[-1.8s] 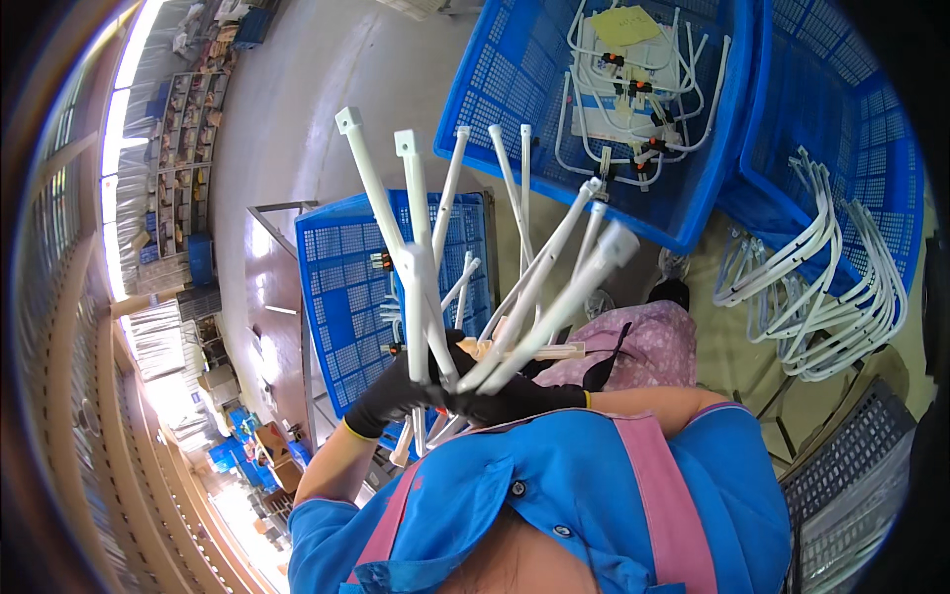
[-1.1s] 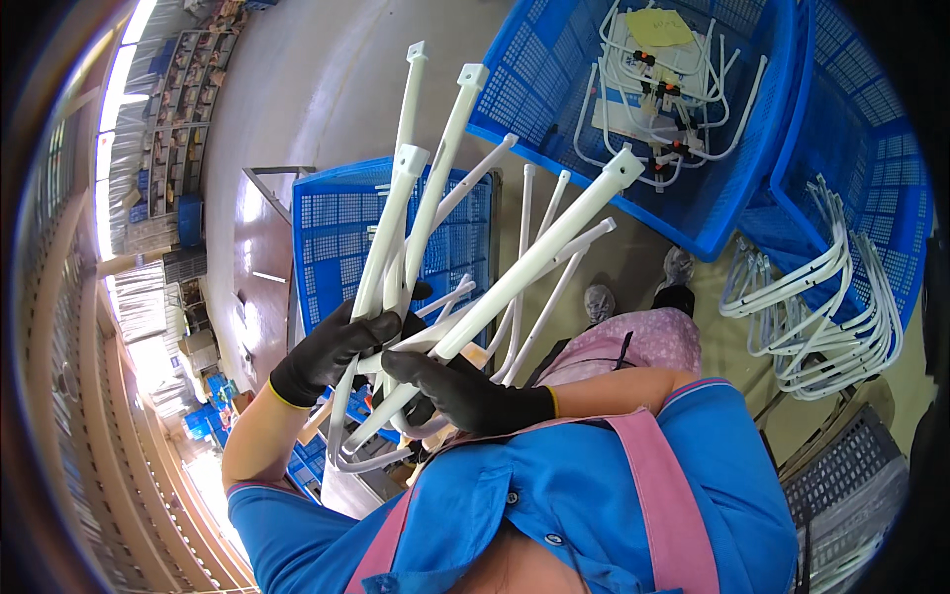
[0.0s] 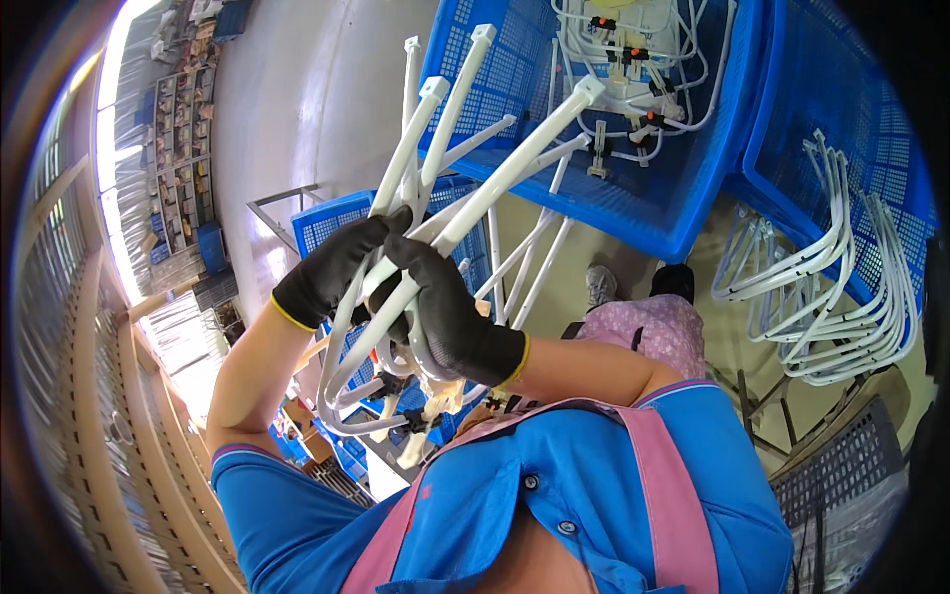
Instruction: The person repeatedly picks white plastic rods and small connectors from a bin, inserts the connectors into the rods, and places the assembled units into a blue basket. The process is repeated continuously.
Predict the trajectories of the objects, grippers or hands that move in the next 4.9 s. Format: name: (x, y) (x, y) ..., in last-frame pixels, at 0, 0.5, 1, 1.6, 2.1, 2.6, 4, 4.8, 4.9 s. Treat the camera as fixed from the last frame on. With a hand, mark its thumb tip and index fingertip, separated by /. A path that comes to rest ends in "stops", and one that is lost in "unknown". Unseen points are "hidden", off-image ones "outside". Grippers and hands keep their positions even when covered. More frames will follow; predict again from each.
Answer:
bundle of white U-shaped tubes with black and orange fittings: (438, 260) (425, 278) (441, 289) (556, 215) (591, 188) (602, 204) (585, 190) stops
white U-shaped tube with black and orange fittings: hidden hidden hidden hidden hidden (571, 151) (388, 266) (510, 483) (524, 506)
white U-shaped tube with square end caps: hidden hidden hidden hidden hidden hidden (828, 261) (668, 503) (656, 499)
left hand: (395, 226)/(415, 229) (364, 248)/(388, 262) (395, 260)/(414, 276) (555, 121)/(564, 136) (560, 164)/(545, 144) (564, 205)/(555, 192) (222, 327)/(231, 281) (328, 443)/(330, 442) (361, 465)/(364, 467)
right hand: (392, 238)/(383, 248) (369, 286)/(353, 311) (398, 291)/(388, 323) (597, 121)/(586, 132) (620, 158)/(615, 152) (619, 181)/(615, 167) (829, 303)/(827, 314) (626, 588)/(624, 592) (621, 584)/(617, 588)

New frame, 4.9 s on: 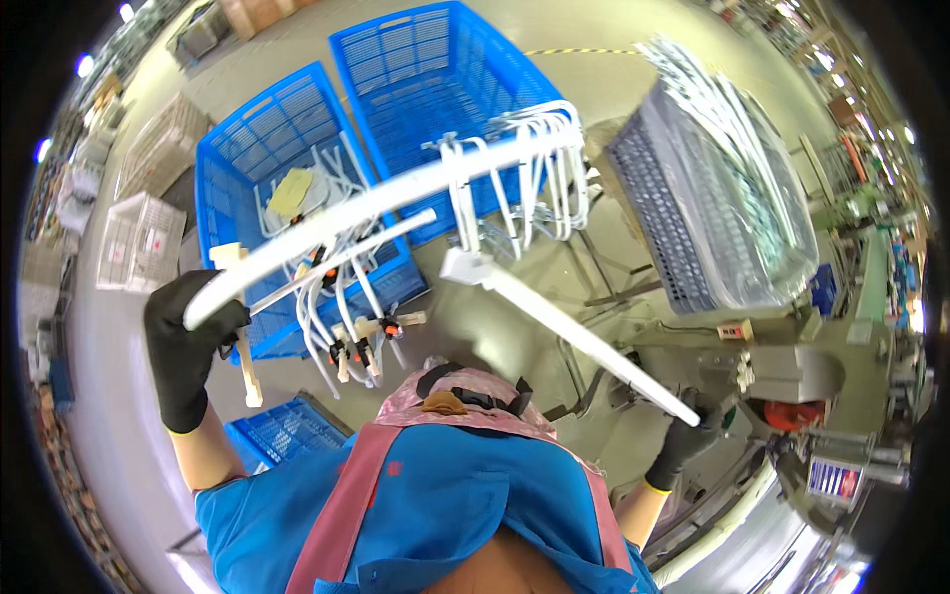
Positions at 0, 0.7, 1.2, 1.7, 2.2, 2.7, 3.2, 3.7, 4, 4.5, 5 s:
white U-shaped tube with black and orange fittings: (327, 241) (663, 479) (665, 373) (665, 361) (676, 362) (668, 428) (664, 467) (672, 446) (688, 444) (710, 414) (722, 397)
white U-shaped tube with square end caps: (579, 334) (627, 503) (654, 404) (649, 360) (662, 371) (653, 442) (650, 482) (658, 465) (676, 456) (688, 430) (695, 417)
round pale plastic connector: hidden hidden hidden hidden (768, 199) (753, 418) (734, 437) stops
left hand: (229, 314)/(229, 292) (642, 479)/(658, 464) (740, 234)/(737, 230) (694, 206)/(701, 199) (762, 194)/(765, 195) (732, 430)/(751, 416) (719, 443)/(736, 422) (718, 432)/(727, 418) (713, 433)/(724, 416) (708, 385)/(721, 373) (723, 364)/(725, 356)
right hand: (693, 393)/(699, 397) (664, 528)/(669, 539) (670, 471)/(675, 462) (670, 449)/(674, 442) (677, 450)/(682, 439) (673, 496)/(673, 484) (668, 518)/(677, 509) (676, 506)/(679, 501) (693, 495)/(692, 485) (707, 478)/(709, 466) (711, 469)/(716, 457)

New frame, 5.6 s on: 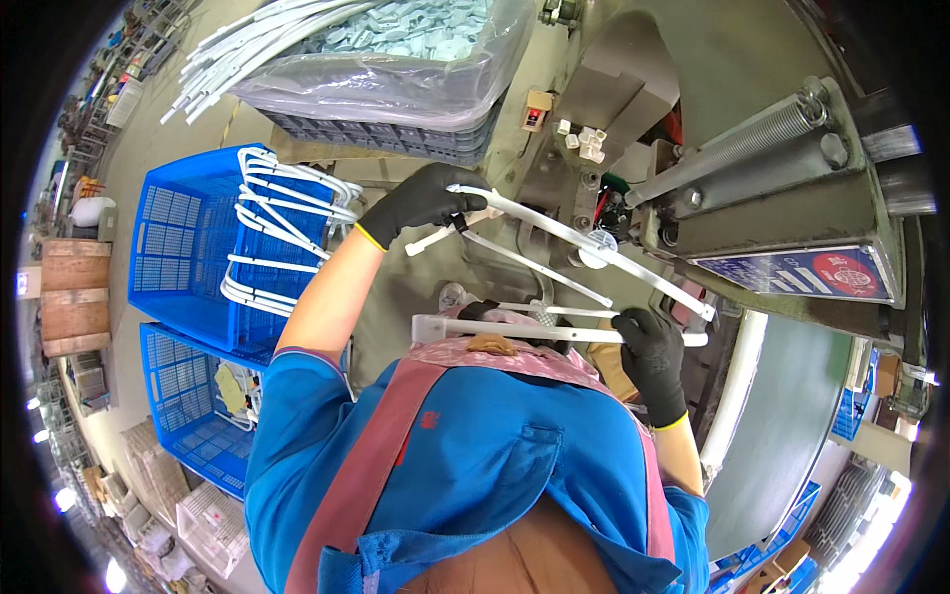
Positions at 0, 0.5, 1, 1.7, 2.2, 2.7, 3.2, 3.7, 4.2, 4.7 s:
white U-shaped tube with black and orange fittings: (534, 245) (543, 247) (533, 242) (547, 242) (553, 250) (571, 257) (550, 248) (553, 248) (558, 245) (539, 285)
white U-shaped tube with square end caps: (549, 330) (580, 278) (593, 262) (587, 248) (593, 263) (596, 273) (592, 264) (595, 266) (600, 267) (518, 296)
round pale plastic connector: (597, 249) (597, 249) (597, 249) (597, 249) (597, 249) (593, 253) (590, 256) (597, 252) (599, 252) (499, 297)
left hand: (480, 205)/(486, 200) (462, 208)/(466, 198) (464, 214)/(472, 205) (471, 212)/(470, 193) (600, 273)/(614, 220) (576, 276)/(589, 233) (547, 255)/(554, 185) (549, 248)/(566, 186) (542, 237)/(575, 173) (459, 303)/(446, 256)
right hand: (628, 333)/(619, 320) (634, 304)/(639, 283) (644, 278)/(650, 260) (604, 326)/(620, 283) (603, 320)/(618, 273) (606, 313)/(614, 268) (651, 324)/(658, 311) (650, 330)/(657, 320) (663, 330)/(670, 319) (679, 288)/(671, 278)

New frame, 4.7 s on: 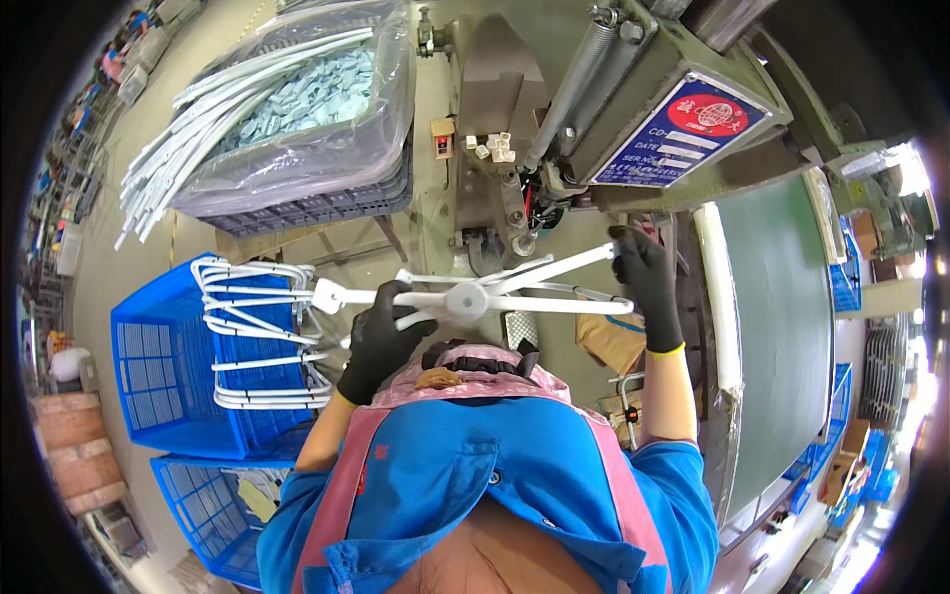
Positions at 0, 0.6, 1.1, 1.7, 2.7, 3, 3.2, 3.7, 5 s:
white U-shaped tube with black and orange fittings: (497, 285) (463, 291) (458, 290) (431, 321) (387, 319) (440, 299) (445, 293) (434, 302) (452, 296)
white U-shaped tube with square end caps: (482, 301) (453, 322) (436, 315) (445, 314) (381, 309) (424, 312) (439, 311) (424, 313) (444, 323)
round pale plastic connector: (465, 306) (427, 334) (418, 316) (442, 313) (422, 311) (412, 309) (412, 309) (412, 307) (417, 318)
long curved white tube: hidden hidden hidden (200, 152) (201, 240) (302, 206) (339, 190) (456, 255) (421, 262)
left hand: (433, 328)/(407, 291) (406, 363)/(372, 346) (391, 352)/(363, 322) (178, 201)/(174, 189) (343, 266)/(341, 235) (371, 227)/(360, 197) (436, 226)/(421, 210) (275, 302)/(284, 282) (361, 276)/(332, 251)
right hand: (622, 236)/(613, 231) (547, 218)/(545, 222) (546, 236)/(544, 239) (589, 252)/(581, 244) (399, 307)/(387, 272) (486, 299)/(472, 297) (503, 287)/(499, 256) (615, 300)/(616, 292) (541, 255)/(538, 234)

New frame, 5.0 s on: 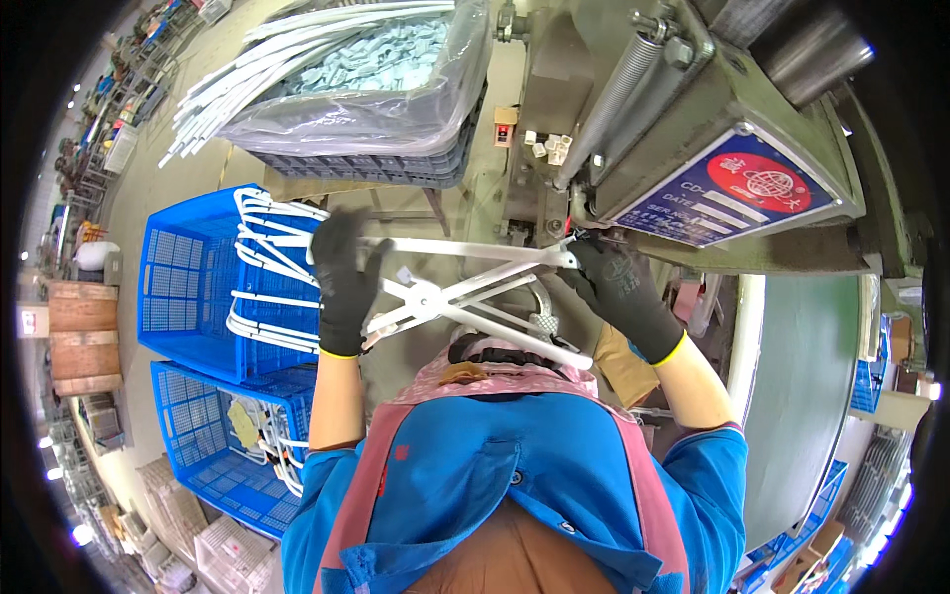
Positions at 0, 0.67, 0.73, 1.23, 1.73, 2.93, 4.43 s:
white U-shaped tube with black and orange fittings: (468, 290) (478, 286) (477, 285) (482, 273) (474, 270) (473, 325) (493, 272)
white U-shaped tube with square end caps: (453, 313) (452, 315) (451, 314) (449, 284) (450, 274) (489, 332) (493, 295)
round pale plastic connector: (425, 303) (425, 305) (425, 304) (425, 286) (423, 270) hidden hidden
long curved white tube: (445, 248) (468, 236) (468, 235) (472, 253) (471, 253) (465, 318) hidden
left hand: (385, 246)/(362, 215) (432, 245)/(431, 226) (432, 243)/(431, 224) (416, 270)/(409, 234) (385, 285)/(407, 236) (378, 261)/(369, 244) (356, 52)/(354, 56)
right hand: (568, 272)/(570, 249) (571, 266)/(562, 238) (576, 274)/(572, 240) (585, 290)/(584, 277) (583, 255)/(584, 247) (665, 340)/(668, 316) (562, 351)/(563, 327)

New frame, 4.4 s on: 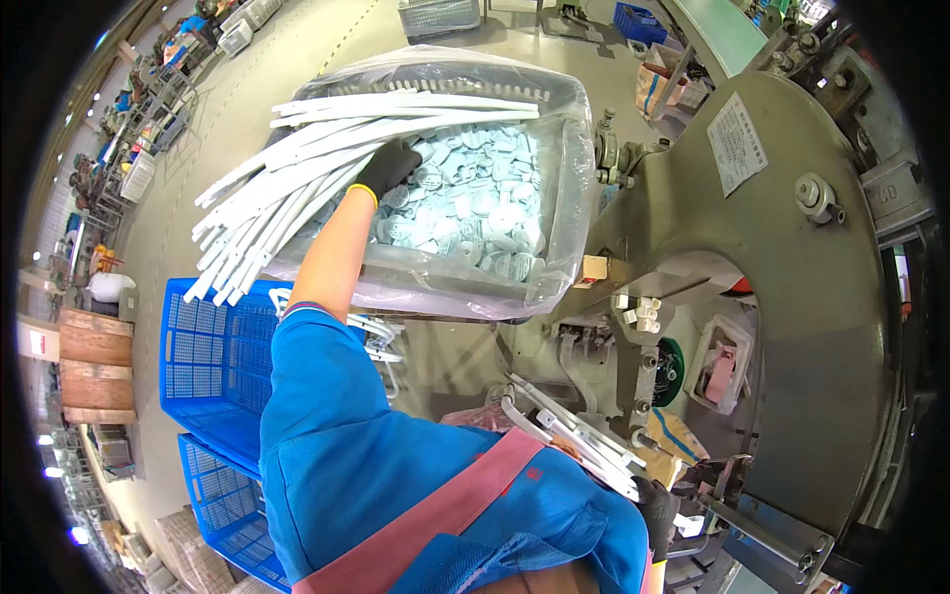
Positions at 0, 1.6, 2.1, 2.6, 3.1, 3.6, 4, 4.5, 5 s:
white U-shaped tube with black and orange fittings: (572, 428) (608, 457) (630, 482) (630, 474) (627, 459) (593, 434) (592, 427) (597, 439) (581, 437)
white U-shaped tube with square end caps: (572, 450) (598, 473) (638, 491) (634, 487) (622, 470) (598, 447) (597, 440) (616, 433) (613, 433)
left hand: (416, 155)/(412, 158) (653, 447)/(662, 422) (642, 448)/(640, 423) (644, 449)/(642, 429) (639, 451)/(636, 415) (534, 424)/(526, 404) (537, 418)/(530, 401) (545, 412)/(536, 394) (525, 427)/(503, 407)
right hand: (631, 502)/(634, 481) (646, 492)/(651, 475) (689, 494)/(689, 476) (692, 491)/(687, 472) (677, 473)/(678, 448) (667, 449)/(672, 429) (666, 445)/(673, 423) (683, 447)/(681, 416) (670, 438)/(678, 410)

